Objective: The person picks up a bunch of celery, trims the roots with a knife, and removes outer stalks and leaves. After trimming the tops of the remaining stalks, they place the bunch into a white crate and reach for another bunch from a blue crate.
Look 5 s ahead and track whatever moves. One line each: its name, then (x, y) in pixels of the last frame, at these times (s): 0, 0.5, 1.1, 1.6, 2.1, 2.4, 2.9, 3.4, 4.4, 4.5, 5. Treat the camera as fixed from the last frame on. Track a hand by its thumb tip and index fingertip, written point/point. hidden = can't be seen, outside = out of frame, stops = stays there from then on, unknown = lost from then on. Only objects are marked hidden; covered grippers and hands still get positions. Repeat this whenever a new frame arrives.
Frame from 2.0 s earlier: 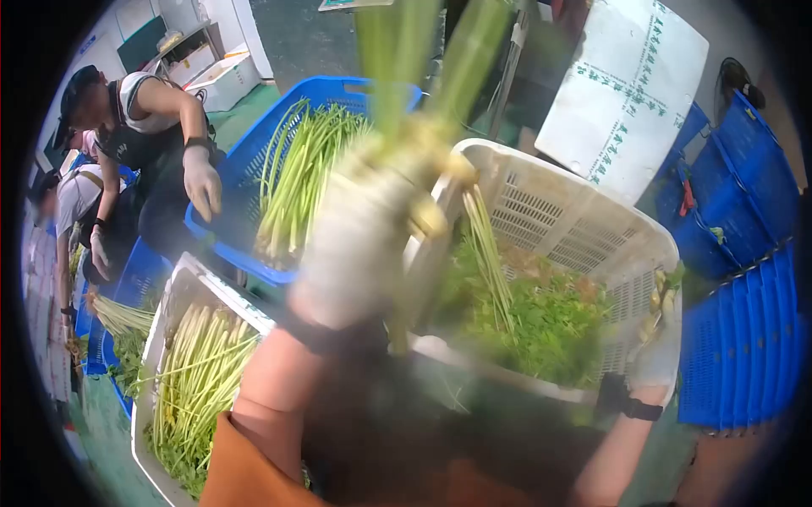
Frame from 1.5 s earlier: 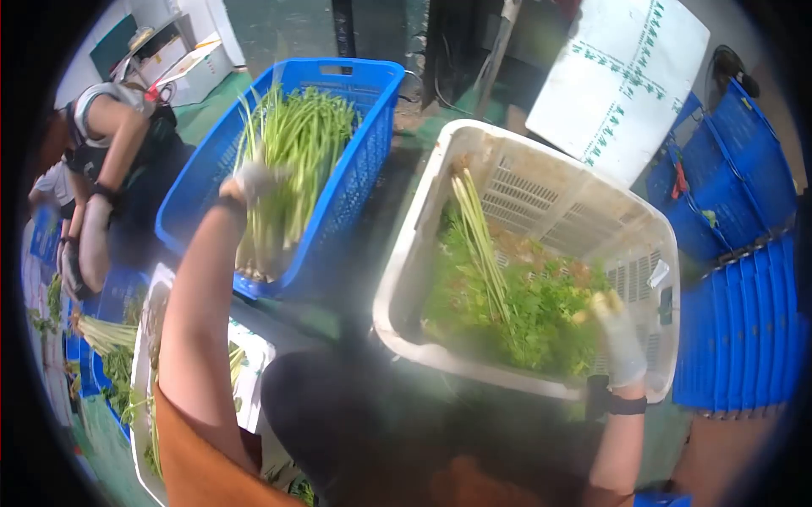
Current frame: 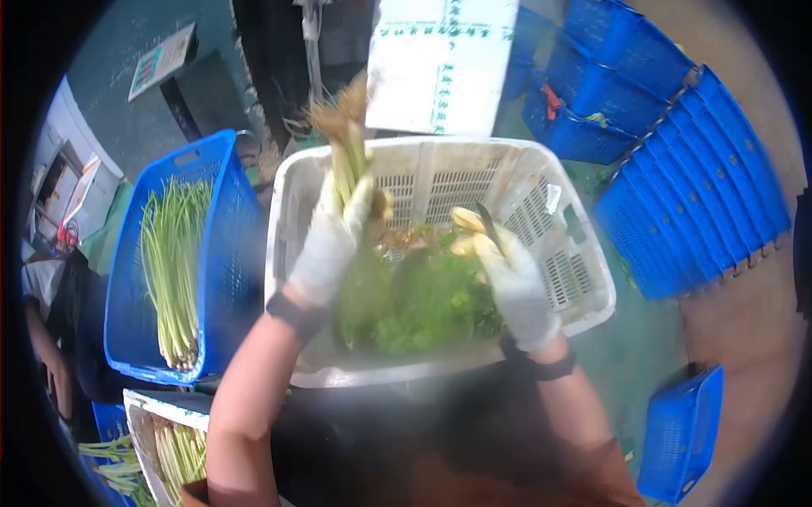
slender celery bunch: (354, 209) (419, 274) (430, 279) (418, 272) (386, 286) (413, 296) (385, 303) (463, 313) (415, 325) (408, 325) (413, 332)
small knife: (492, 232) (465, 248) (480, 233) (482, 218) (440, 245) (439, 252) (485, 226) (481, 255) (451, 268) (446, 279) (452, 281)
left hand: (371, 182)/(368, 156) (423, 270)/(414, 233) (443, 276)/(434, 225) (439, 265)/(432, 228) (408, 244)/(412, 223) (431, 271)/(439, 247) (390, 230)/(392, 205) (471, 415)/(488, 410) (412, 384)/(413, 355) (409, 385)/(411, 354) (413, 392)/(414, 361)
right hand: (476, 249)/(468, 220) (436, 248)/(428, 229) (440, 241)/(442, 209) (442, 247)/(438, 215) (449, 258)/(442, 233) (453, 265)/(445, 245) (475, 240)/(464, 226) (458, 251)/(433, 252) (460, 257)/(436, 250) (448, 270)/(423, 260) (431, 300)/(426, 284)

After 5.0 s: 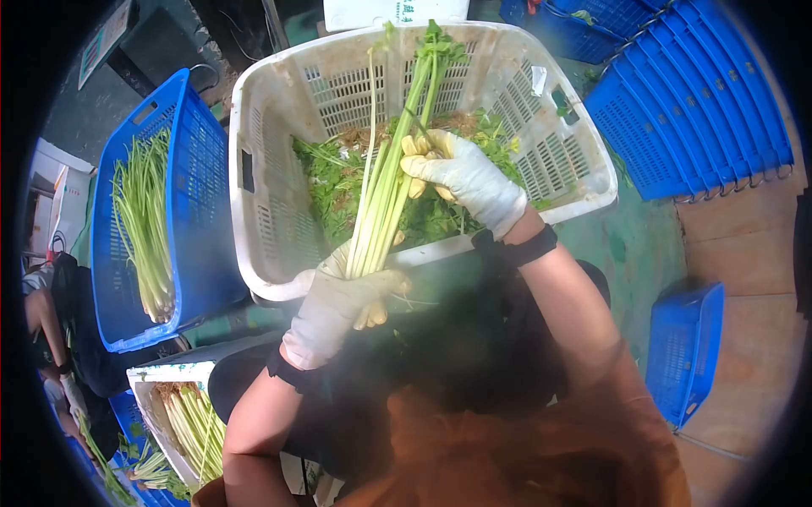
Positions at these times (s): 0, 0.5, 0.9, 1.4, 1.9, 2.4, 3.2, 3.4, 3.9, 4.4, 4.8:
slender celery bunch: (386, 200) (381, 199) (390, 201) (388, 203) (392, 201) (390, 202) (397, 200) (399, 194) (449, 197) (428, 196) (362, 129)
small knife: (428, 139) (437, 169) (438, 163) (438, 156) (431, 169) (418, 192) (409, 164) (404, 159) (495, 47) (454, 74) (403, 114)
left hand: (396, 280)/(394, 244) (390, 277)/(388, 243) (400, 282)/(394, 247) (398, 283)/(395, 249) (397, 284)/(392, 248) (397, 282)/(392, 251) (402, 280)/(395, 253) (401, 282)/(396, 251) (414, 304)/(413, 275) (433, 305)/(424, 271) (389, 214)/(399, 223)
right hand: (404, 163)/(397, 149) (442, 134)/(390, 155) (422, 154)/(415, 144) (441, 135)/(399, 162) (408, 171)/(398, 157) (423, 179)/(382, 183) (414, 168)/(390, 162) (411, 166)/(400, 152) (494, 51)/(486, 56) (428, 116)/(419, 123) (362, 115)/(352, 112)

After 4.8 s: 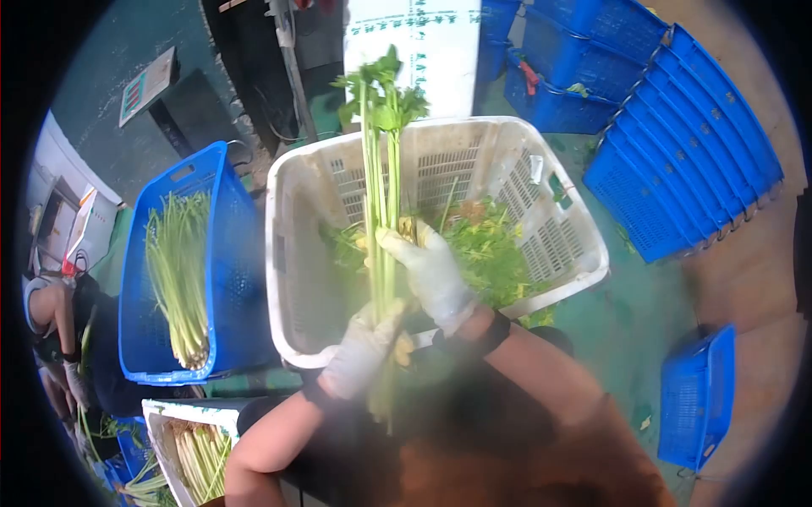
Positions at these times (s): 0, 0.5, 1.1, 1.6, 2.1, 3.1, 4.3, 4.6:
slender celery bunch: (382, 241) (407, 238) (366, 244) (371, 237) (379, 230) (378, 236) (416, 248) (372, 254)
small knife: (412, 231) (456, 212) (503, 158) (470, 187) (486, 173) (531, 162) (472, 190) (473, 196)
left hand: (402, 307)/(410, 313) (413, 302)/(421, 285) (389, 305)/(393, 293) (385, 317)/(395, 302) (385, 316)/(393, 309) (389, 317)/(395, 302) (418, 319)/(417, 296) (394, 303)/(403, 292)
right hand: (382, 232)/(374, 228) (439, 200)/(424, 193) (494, 164)/(505, 136) (477, 196)/(463, 179) (490, 181)/(515, 119) (539, 164)/(522, 147) (455, 172)/(441, 181) (464, 169)/(439, 178)

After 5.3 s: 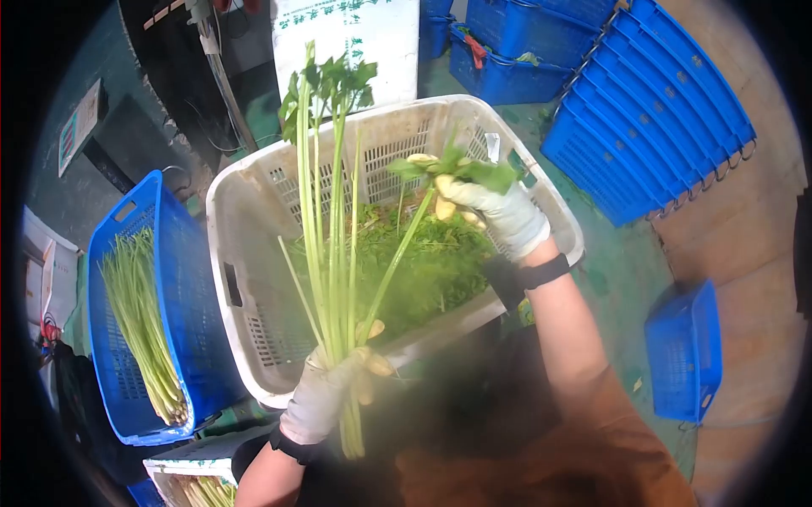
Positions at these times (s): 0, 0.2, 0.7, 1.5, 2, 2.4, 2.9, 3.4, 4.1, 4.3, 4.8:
slender celery bunch: (335, 266) (344, 266) (384, 272) (370, 263) (352, 268) (379, 267) (379, 273) (397, 269) (353, 271) (367, 270) (311, 302)
small knife: (444, 177) (486, 162) (454, 185) (452, 199) (533, 142) (462, 184) (491, 166) (485, 168) (522, 178) (462, 164) (461, 175)
left hand: (365, 348)/(374, 329) (371, 350)/(381, 332) (391, 364)/(398, 350) (375, 357)/(377, 343) (365, 362)/(366, 346) (379, 361)/(379, 343) (374, 364)/(376, 347) (383, 374)/(387, 366) (369, 390)/(376, 387) (377, 382)/(387, 386) (329, 367)/(345, 373)
right hand: (446, 178)/(420, 164) (486, 126)/(468, 120) (453, 135)/(440, 146) (439, 157)/(425, 168) (519, 131)/(506, 139) (456, 148)/(439, 150) (484, 143)/(474, 137) (478, 151)/(469, 158) (528, 153)/(515, 159) (478, 161)/(449, 173) (453, 180)/(462, 165)

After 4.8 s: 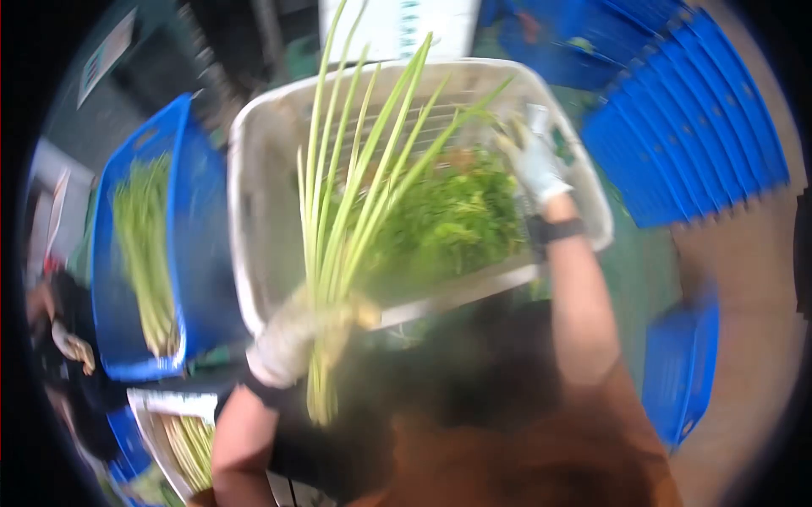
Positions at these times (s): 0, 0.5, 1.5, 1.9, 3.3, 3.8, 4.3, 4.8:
slender celery bunch: (336, 234) (104, 256) (141, 294) (141, 294) hidden hidden hidden hidden
leafy celery bunch: hidden hidden hidden (211, 480) hidden hidden (481, 201) (402, 218)
small knife: (507, 136) (462, 179) (411, 266) (386, 277) hidden hidden (540, 163) (464, 178)
left hand: (351, 305)/(363, 315) (89, 218)/(87, 223) (190, 441)/(184, 437) (207, 433)/(178, 428) unknown
right hand: (500, 139)/(509, 127) (471, 188)/(467, 174) (410, 280)/(401, 270) (386, 297)/(378, 282) (380, 225)/(390, 229) (546, 152)/(520, 154) (506, 159)/(504, 141) (422, 184)/(413, 165)

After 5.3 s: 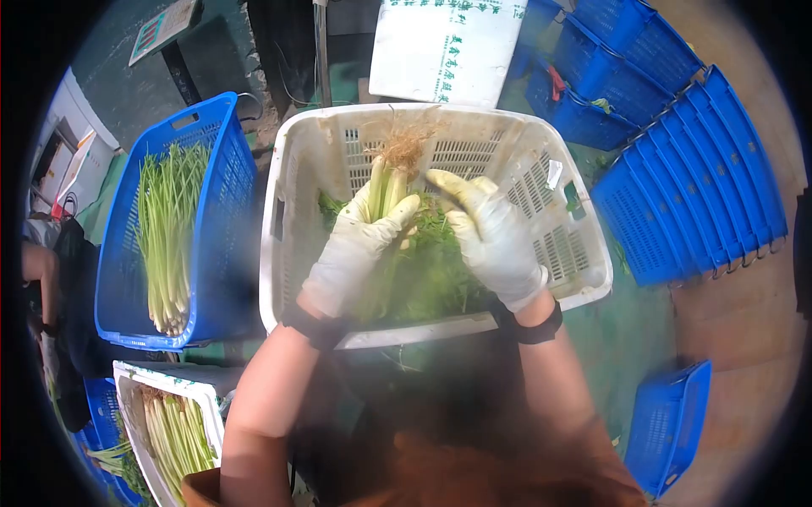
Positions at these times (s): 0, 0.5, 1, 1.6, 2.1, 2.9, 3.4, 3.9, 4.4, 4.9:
leafy celery bunch: (383, 228) (407, 243) (387, 235) (405, 245) (338, 220) (447, 214) (450, 223) (444, 238) stops
small knife: (447, 200) (446, 198) (474, 197) (455, 208) (507, 196) (478, 202) (476, 243) (459, 207) (473, 241) (510, 166)
left hand: (409, 197)/(408, 185) (439, 218)/(445, 207) (415, 207)/(420, 196) (434, 231)/(423, 190) (335, 183)/(323, 135) (452, 314)/(455, 291) (414, 315)/(411, 289) (416, 323)/(413, 302) (408, 327)/(405, 303) (408, 328)/(407, 307)
right hand: (451, 215)/(439, 179) (469, 207)/(458, 183) (468, 200)/(459, 170) (459, 219)/(453, 196) (476, 203)/(462, 219) (468, 204)/(442, 206) (473, 201)/(458, 181) (465, 222)/(455, 202) (469, 208)/(452, 191) (495, 197)/(494, 175)

